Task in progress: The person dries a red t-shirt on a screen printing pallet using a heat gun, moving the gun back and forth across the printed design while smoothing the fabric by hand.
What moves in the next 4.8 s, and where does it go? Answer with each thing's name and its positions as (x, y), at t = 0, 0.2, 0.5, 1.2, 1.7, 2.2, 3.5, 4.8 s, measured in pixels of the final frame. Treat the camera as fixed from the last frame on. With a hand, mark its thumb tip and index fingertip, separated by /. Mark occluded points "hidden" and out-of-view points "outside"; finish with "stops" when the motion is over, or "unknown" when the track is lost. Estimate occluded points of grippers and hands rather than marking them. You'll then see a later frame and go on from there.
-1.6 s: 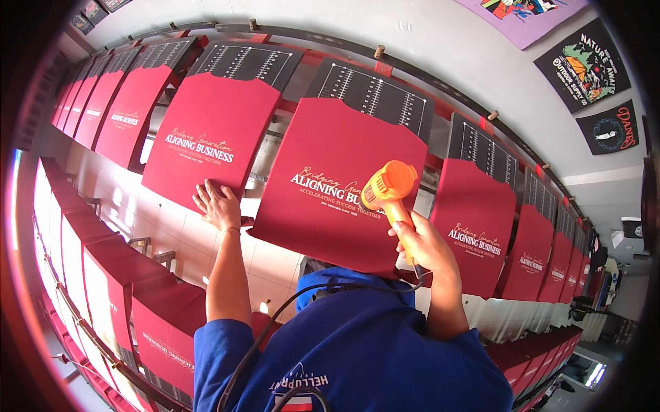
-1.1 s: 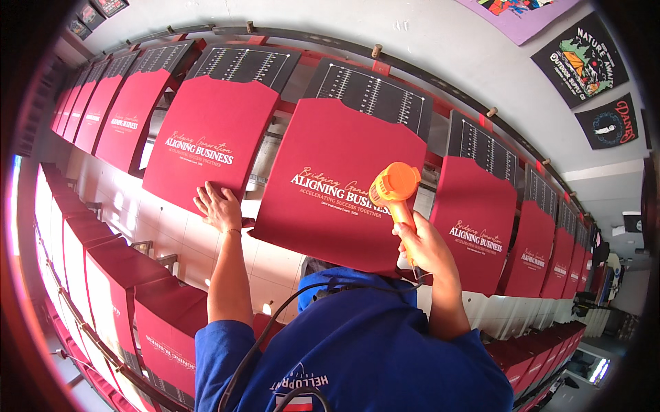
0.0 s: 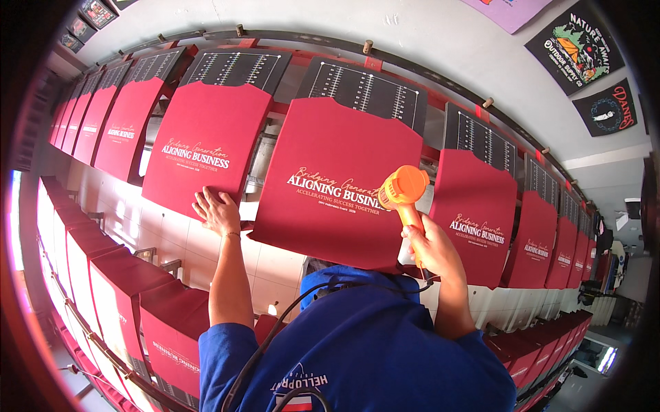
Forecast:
orange heat gun: (405, 198) (409, 198) (410, 199) (417, 201) (424, 208) (383, 211) (363, 208) (416, 220)
black power cord: (270, 333) (271, 333) (272, 333) (273, 333) (253, 322) (214, 298) (190, 288) (281, 287)
right hand: (408, 228)/(405, 226) (410, 228)/(408, 226) (413, 228)/(410, 226) (419, 229)/(418, 228) (420, 234)/(418, 232) (378, 238)/(374, 237) (355, 238)/(356, 231) (402, 252)/(398, 247)

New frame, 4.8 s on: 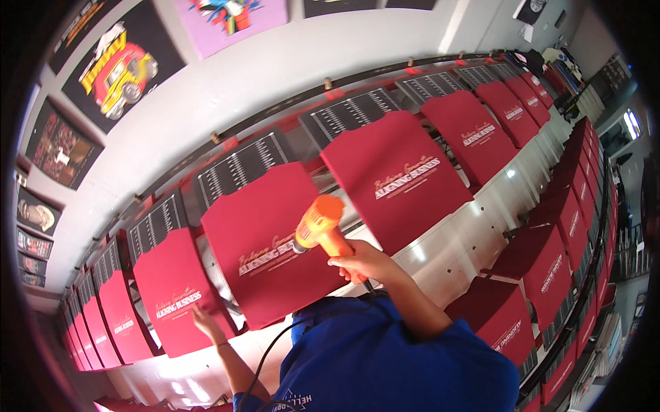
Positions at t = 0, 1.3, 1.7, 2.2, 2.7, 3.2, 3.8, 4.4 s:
orange heat gun: (323, 228) (460, 135) (461, 132) (461, 133) (460, 136) (461, 137) (457, 136) (450, 142)
black power cord: (270, 345) (362, 344) (366, 341) (376, 336) (356, 364) (362, 339) (412, 339) (343, 327)
left hand: (194, 305)/(191, 301) outside/(317, 403) outside outside outside outside (417, 305)/(420, 304) (341, 307)/(343, 303)
right hand: (332, 258)/(332, 255) (480, 156)/(479, 158) (482, 152)/(480, 154) (480, 155)/(480, 158) (480, 156)/(480, 159) (482, 157)/(480, 159) (477, 157)/(475, 160) (471, 163)/(470, 166)

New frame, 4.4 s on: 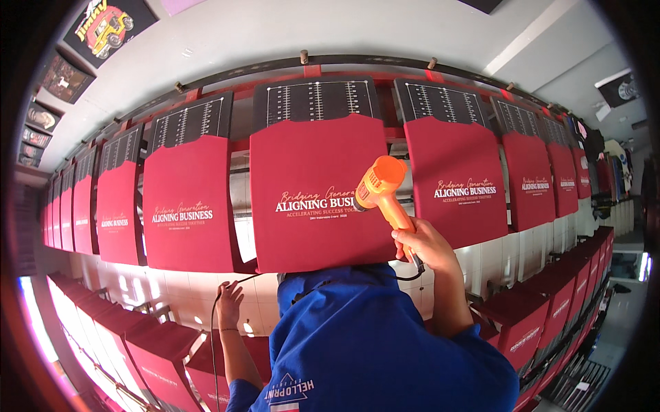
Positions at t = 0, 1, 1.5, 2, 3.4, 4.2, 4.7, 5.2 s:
orange heat gun: (384, 191) (373, 191) (372, 189) (366, 189) (347, 190) (336, 189) (329, 188) (323, 190)
black power cord: (216, 302) (195, 301) (215, 303) (207, 308) (205, 312) (214, 315) stops
left hand: (221, 285)/(228, 281) (189, 265)/(202, 260) (204, 262)/(212, 262) (203, 266)/(222, 266) stops
right hand: (392, 233)/(394, 234) (375, 234)/(379, 237) (382, 231)/(385, 233) (380, 231)/(380, 229) (365, 231)/(366, 228) (355, 231)/(359, 229) (349, 228)/(354, 227) (345, 229)/(350, 227)

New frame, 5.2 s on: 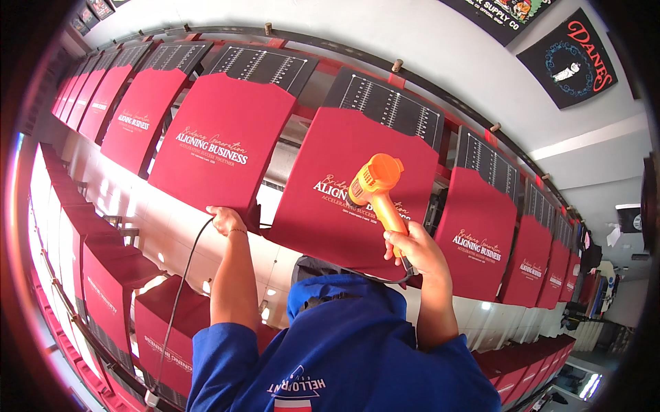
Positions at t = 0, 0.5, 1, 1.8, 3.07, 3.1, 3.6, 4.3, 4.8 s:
orange heat gun: (378, 190) (373, 189) (377, 185) (361, 184) (334, 174) (334, 174) (328, 174) (346, 175) (368, 206)
black power cord: (190, 260) (192, 256) (185, 252) (179, 200) (170, 203) (169, 205) (178, 218) (187, 244) (231, 290)
left hand: (206, 206)/(225, 218) (206, 206)/(224, 216) (220, 213)/(227, 217) (214, 154)/(199, 142) (203, 152)/(185, 145) (203, 152)/(185, 145) (216, 166)/(198, 155) (240, 183)/(224, 165) (291, 227)/(277, 206)
right hand: (385, 234)/(386, 234) (378, 234)/(379, 234) (370, 230)/(370, 235) (350, 226)/(351, 231) (323, 220)/(326, 223) (323, 220)/(326, 223) (320, 220)/(325, 223) (339, 221)/(342, 222) (369, 251)/(370, 252)

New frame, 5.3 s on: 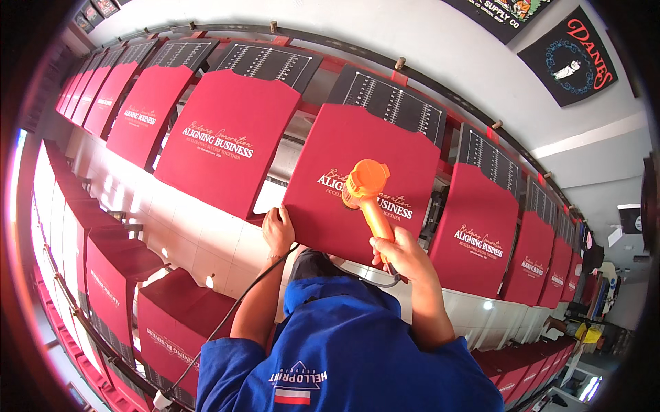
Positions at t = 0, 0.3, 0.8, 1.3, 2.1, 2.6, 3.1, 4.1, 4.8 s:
orange heat gun: (369, 194) (371, 195) (382, 200) (394, 204) (396, 210) (391, 209) (499, 249) (490, 234) (490, 230)
black power cord: (249, 288) (250, 290) (250, 292) (249, 291) (262, 273) (306, 283) (419, 319) (410, 321) (396, 313)
left hand: (282, 206)/(280, 214) (283, 208)/(281, 217) (282, 208)/(281, 216) (281, 208)/(281, 217) (281, 211)/(280, 219) (274, 208)/(266, 205) (362, 233)/(346, 221) (383, 239)/(367, 225) (403, 219)/(388, 200)
right hand: (372, 240)/(376, 241) (377, 239)/(380, 242) (388, 245)/(387, 242) (397, 247)/(397, 247) (389, 253)/(391, 257) (396, 256)/(394, 259) (491, 282)/(487, 283) (492, 268)/(488, 270) (491, 264)/(487, 266)

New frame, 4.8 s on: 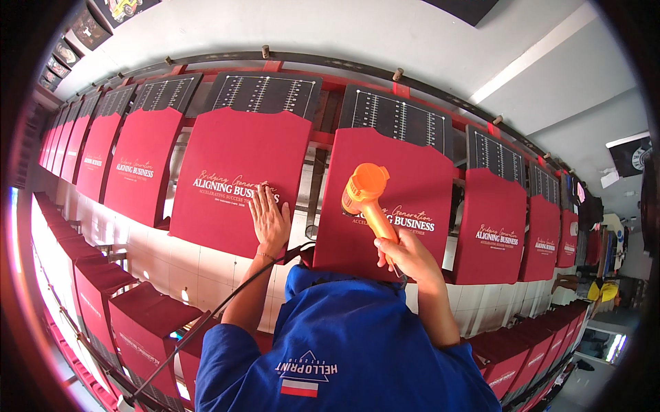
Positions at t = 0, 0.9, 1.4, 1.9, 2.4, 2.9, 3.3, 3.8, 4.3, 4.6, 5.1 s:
orange heat gun: (367, 197) (383, 202) (392, 203) (401, 206) (408, 209) (416, 211) (422, 211) (432, 213) (439, 215) (441, 216) (449, 217)
black power cord: (229, 299) (222, 276) (230, 280) (233, 277) (238, 283) (255, 301) (265, 311) (267, 309) (266, 308) (268, 307) (272, 304)
left hand: (284, 204)/(264, 187) (236, 194)/(214, 191) unknown
right hand: (375, 242)/(377, 244) (390, 245)/(390, 248) (396, 247)/(396, 250) (401, 251)/(401, 251) (408, 252)/(408, 252) (420, 251)/(419, 252) (429, 251)/(427, 251) (438, 254)/(436, 251) (442, 254)/(441, 252) (447, 254)/(445, 253) (451, 255)/(450, 254)

